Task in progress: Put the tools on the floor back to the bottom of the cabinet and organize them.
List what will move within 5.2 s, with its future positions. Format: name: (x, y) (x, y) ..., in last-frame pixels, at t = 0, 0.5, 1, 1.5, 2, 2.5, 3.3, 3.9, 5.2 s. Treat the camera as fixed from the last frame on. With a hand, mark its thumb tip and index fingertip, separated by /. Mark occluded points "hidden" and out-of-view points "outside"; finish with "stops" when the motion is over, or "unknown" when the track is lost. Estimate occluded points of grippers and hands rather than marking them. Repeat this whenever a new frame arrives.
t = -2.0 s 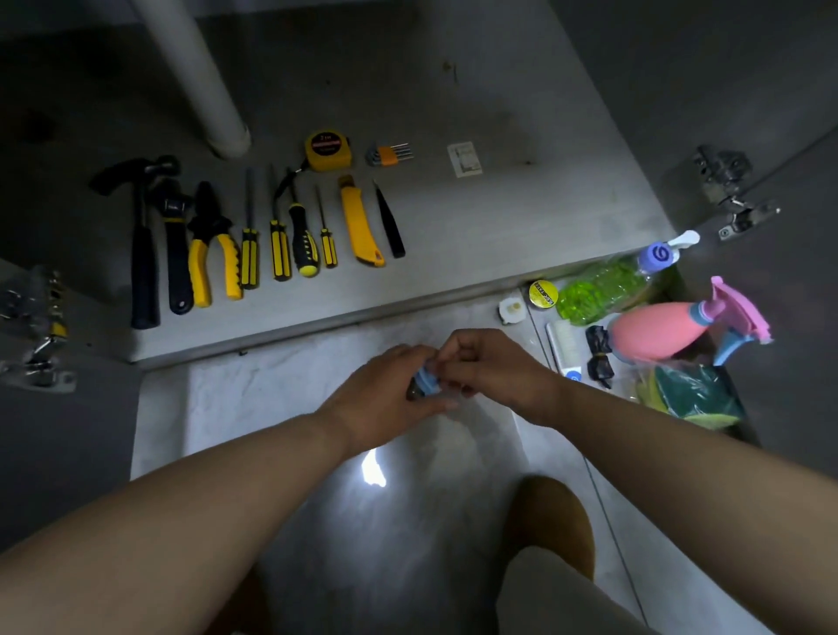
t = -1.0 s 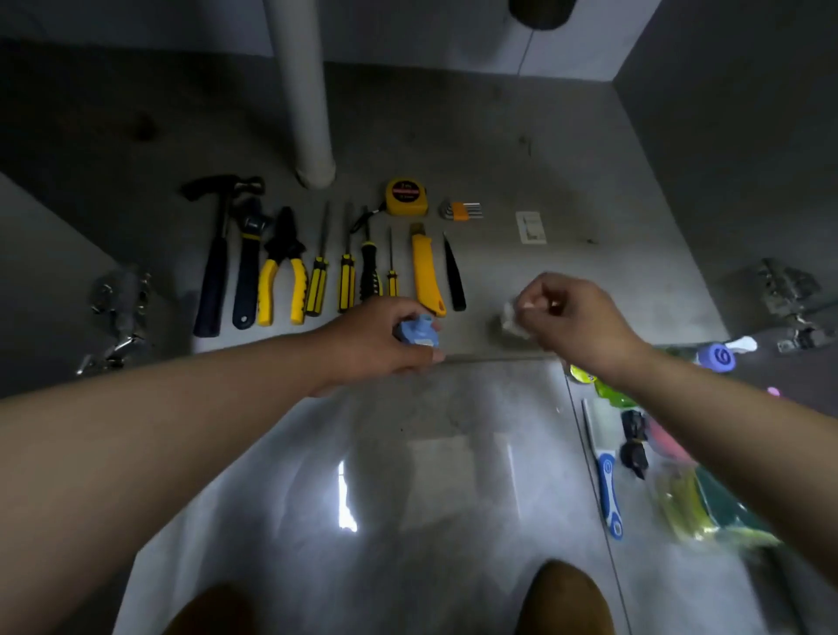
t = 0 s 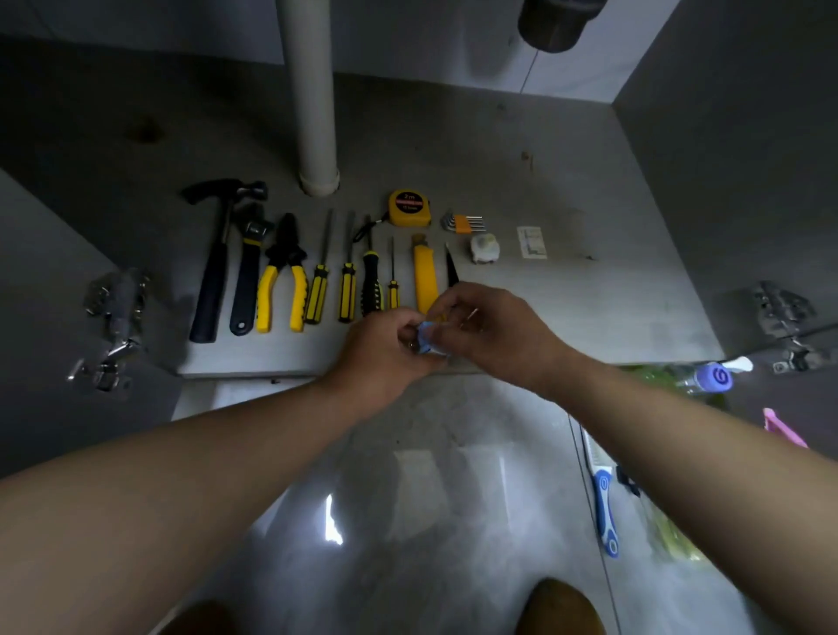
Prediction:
small blue plastic part: (427, 336) (488, 312) (493, 301) stops
blue and white brush: (602, 484) (602, 484) (602, 484) (606, 473) (572, 460) (545, 288) (588, 313) stops
yellow-labelled tape roll: (581, 385) (581, 385) (581, 385) (581, 385) (581, 385) (581, 385) (581, 385) hidden (568, 235)
black bundled strap: (627, 481) (627, 481) (627, 481) (627, 481) (627, 481) (627, 481) (627, 481) (619, 454) (595, 306)
left hand: (445, 358)/(434, 336) (425, 366)/(427, 324) (427, 383)/(431, 360) (484, 461)/(494, 464) (509, 445)/(518, 445) (482, 377)/(496, 377) (559, 461)/(570, 431) (572, 408)/(600, 390) (569, 256)/(578, 226)
right hand: (430, 332)/(434, 320) (499, 311)/(502, 308) (529, 310)/(531, 312) (595, 483)/(615, 481) (555, 487)/(576, 492) (523, 307)/(542, 307) (628, 490)/(616, 461) (614, 484)/(610, 455) (572, 325)/(585, 318)

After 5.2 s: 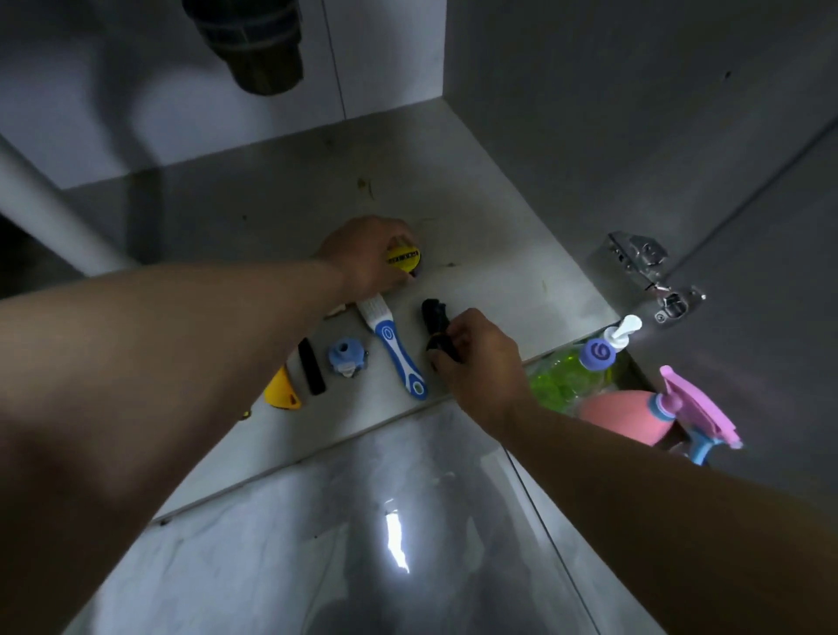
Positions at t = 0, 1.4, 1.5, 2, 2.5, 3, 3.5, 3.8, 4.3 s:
bagged yellow-green sponges: hidden (682, 526) (683, 506) (647, 526) (629, 418) hidden hidden hidden hidden
left hand: (410, 280)/(411, 244) (575, 440)/(594, 436) (566, 464)/(580, 463) (518, 514)/(526, 507) (683, 405)/(649, 456) unknown
right hand: (436, 351)/(447, 338) (712, 548)/(694, 499) (689, 533)/(706, 529) (636, 512)/(618, 526) (730, 477)/(597, 413) unknown

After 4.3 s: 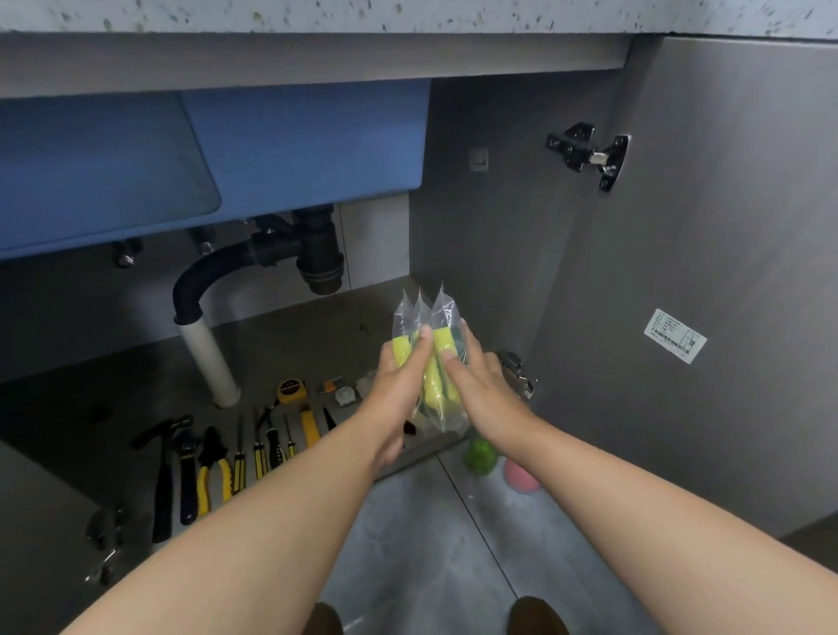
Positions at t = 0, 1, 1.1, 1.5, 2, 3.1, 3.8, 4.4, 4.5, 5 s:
bagged yellow-green sponges: (429, 363) (449, 327) (452, 328) (454, 337) (462, 333) (451, 337) stops
clear bottle with purple cap: (481, 454) (481, 454) (481, 454) (481, 454) (481, 454) (459, 387) (414, 335) stops
green soap pump bottle: (508, 433) (508, 433) (508, 433) (508, 433) (508, 433) (508, 433) (500, 428) (477, 421) (475, 417) (432, 392)
left hand: (430, 323)/(426, 330) (458, 325)/(465, 337) (459, 324)/(463, 334) (454, 330)/(447, 338) (456, 332)/(458, 336) (471, 410)/(456, 377) (427, 352)/(405, 327) (485, 418)/(472, 381) (494, 436)/(480, 387) (454, 386)/(424, 369)
right hand: (449, 341)/(464, 309) (475, 341)/(467, 339) (478, 348)/(471, 346) (486, 367)/(484, 354) (478, 378)/(469, 372) (473, 342)/(472, 339) (519, 409)/(506, 404) (497, 383)/(488, 381) (492, 373)/(487, 372) (524, 432)/(542, 440)

